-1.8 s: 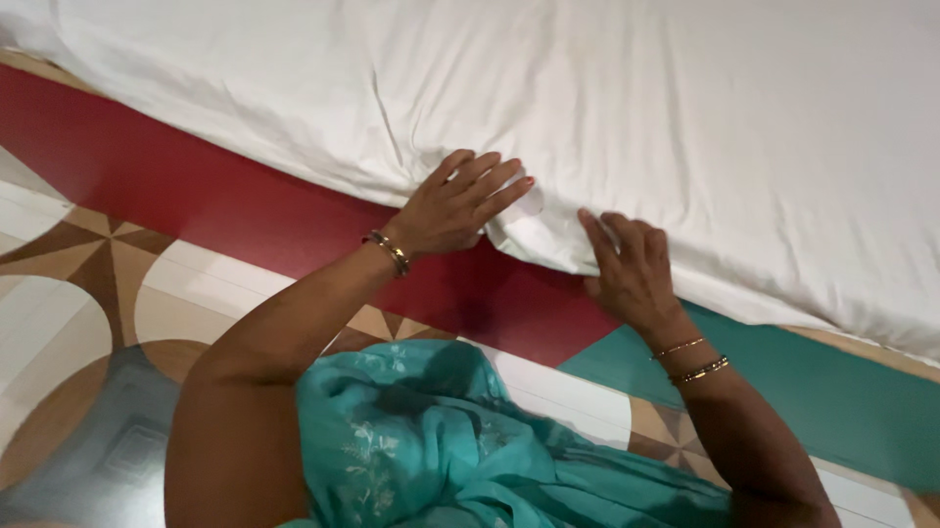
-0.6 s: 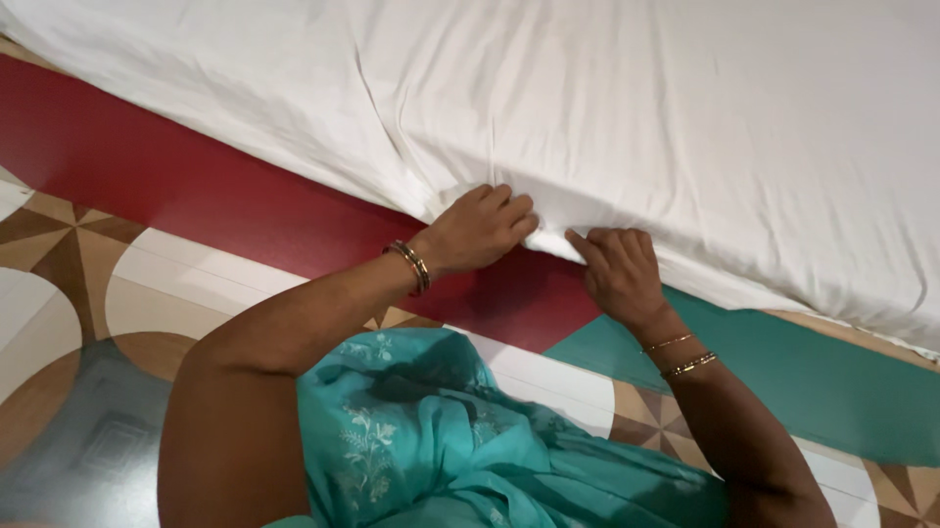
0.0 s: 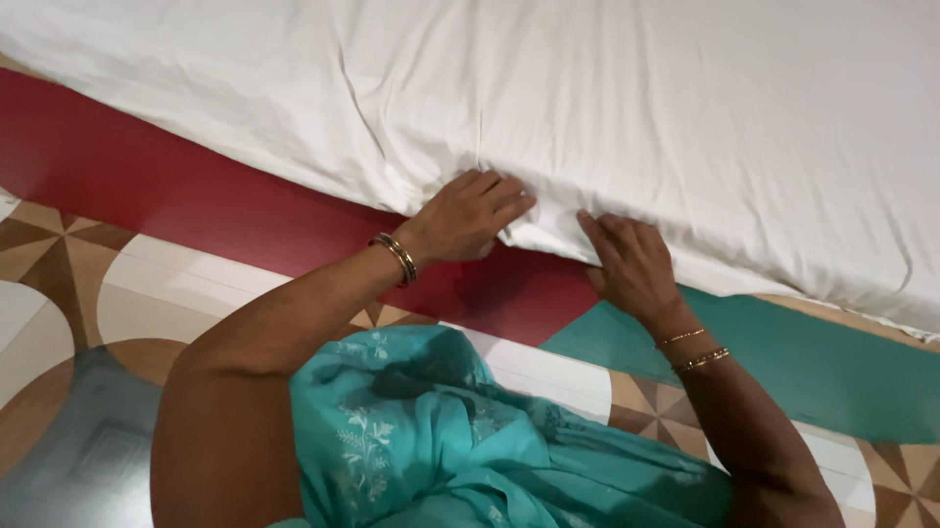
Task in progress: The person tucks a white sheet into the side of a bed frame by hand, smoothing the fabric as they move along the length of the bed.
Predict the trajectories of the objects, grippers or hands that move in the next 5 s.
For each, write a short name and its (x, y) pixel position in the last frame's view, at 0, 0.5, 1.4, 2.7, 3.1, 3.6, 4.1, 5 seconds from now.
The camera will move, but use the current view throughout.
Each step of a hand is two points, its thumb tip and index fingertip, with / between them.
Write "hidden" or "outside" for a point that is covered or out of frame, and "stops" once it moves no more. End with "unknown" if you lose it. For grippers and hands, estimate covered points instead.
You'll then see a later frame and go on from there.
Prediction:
left hand: (489, 231)/(523, 204) (502, 237)/(509, 229) (499, 234)/(504, 228) (498, 216)/(507, 207) (500, 218)/(512, 211) (487, 230)/(520, 205) (496, 235)/(503, 231) (502, 231)/(510, 226)
right hand: (598, 259)/(579, 220) (592, 263)/(576, 247) (585, 269)/(566, 249) (582, 266)/(571, 217) (589, 268)/(572, 247) (583, 269)/(567, 220) (594, 265)/(566, 244) (592, 273)/(575, 249)

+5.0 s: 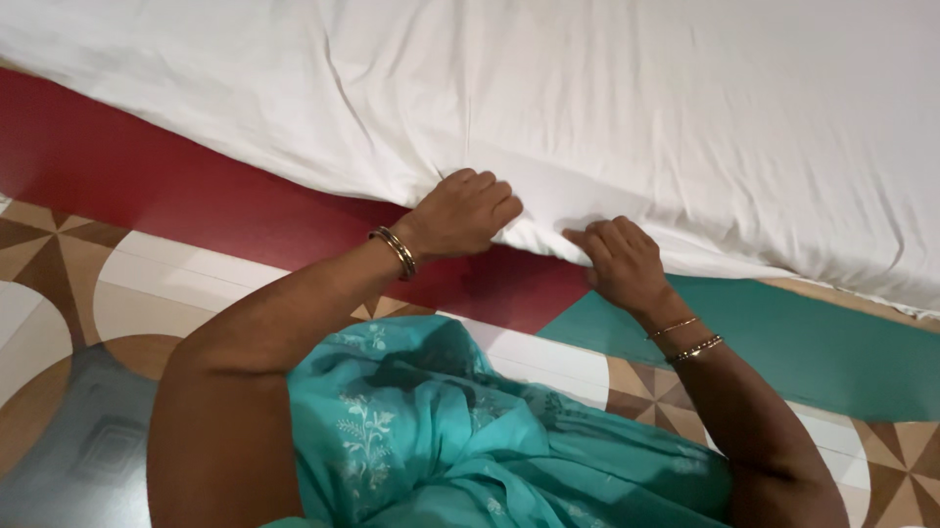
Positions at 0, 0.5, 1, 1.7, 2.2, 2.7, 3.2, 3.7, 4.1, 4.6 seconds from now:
left hand: (495, 217)/(503, 212) (487, 215)/(517, 194) (495, 228)/(494, 229) (487, 216)/(495, 207) (488, 224)/(512, 209) (497, 229)/(501, 224) (469, 218)/(507, 189) (490, 229)/(494, 224) (420, 168)/(451, 139) (414, 215)/(426, 205)
right hand: (586, 257)/(568, 233) (579, 249)/(556, 205) (574, 264)/(547, 241) (575, 247)/(551, 221) (572, 267)/(553, 223) (579, 259)/(552, 232) (576, 264)/(553, 212) (576, 257)/(548, 234) (566, 253)/(547, 230) (560, 271)/(537, 254)

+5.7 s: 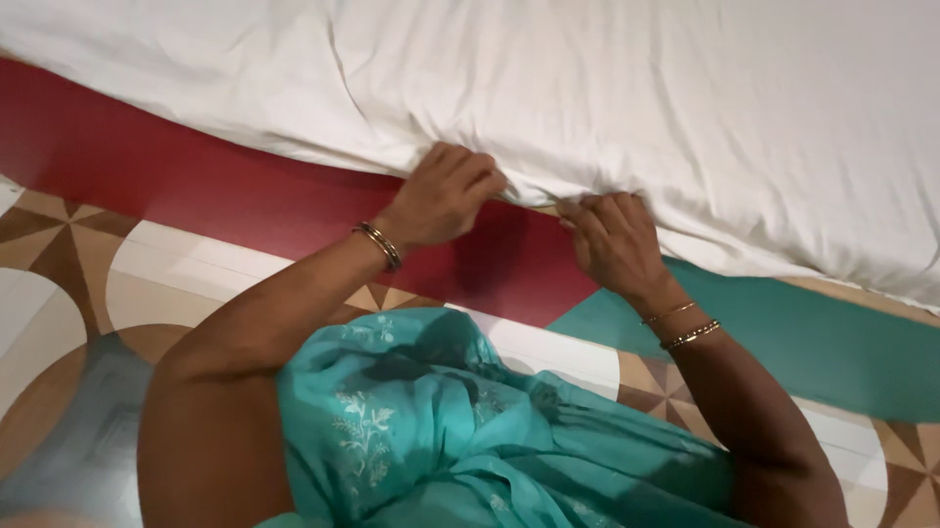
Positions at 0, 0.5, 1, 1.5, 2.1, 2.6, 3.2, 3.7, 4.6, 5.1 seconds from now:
white bed sheet: (543, 109) (538, 108) (532, 109) (526, 121) (532, 113) (532, 113) (542, 114) (547, 115) (548, 120) (551, 104)
left hand: (482, 192)/(495, 183) (505, 210)/(506, 196) (517, 217)/(542, 200) (564, 242)/(569, 203) (552, 237)/(568, 199) (528, 213)/(536, 190) (488, 205)/(516, 192) (450, 197)/(477, 187) (435, 217)/(456, 210) (548, 217)/(558, 214)
right hand: (572, 223)/(561, 204) (521, 233)/(535, 190) (638, 246)/(616, 223) (644, 247)/(622, 214) (581, 244)/(581, 208) (608, 239)/(579, 208) (598, 238)/(572, 202) (576, 262)/(555, 249) (556, 272)/(538, 258) (734, 263)/(719, 250)

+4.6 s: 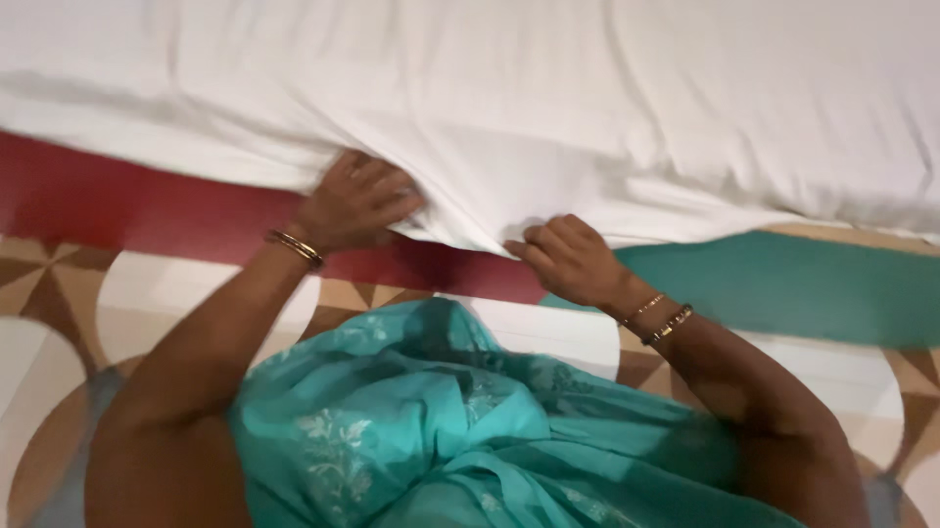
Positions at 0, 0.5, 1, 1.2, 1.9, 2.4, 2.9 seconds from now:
left hand: (399, 213)/(419, 203) (512, 198)/(522, 194) (493, 214)/(503, 211) (495, 213)/(497, 216) (501, 209)/(528, 196) (492, 221)/(521, 208) (502, 209)/(518, 200)
right hand: (530, 253)/(509, 242) (716, 218)/(698, 207) (677, 241)/(687, 217) (687, 239)/(678, 230) (615, 225)/(613, 205) (632, 247)/(600, 224) (627, 234)/(616, 209)

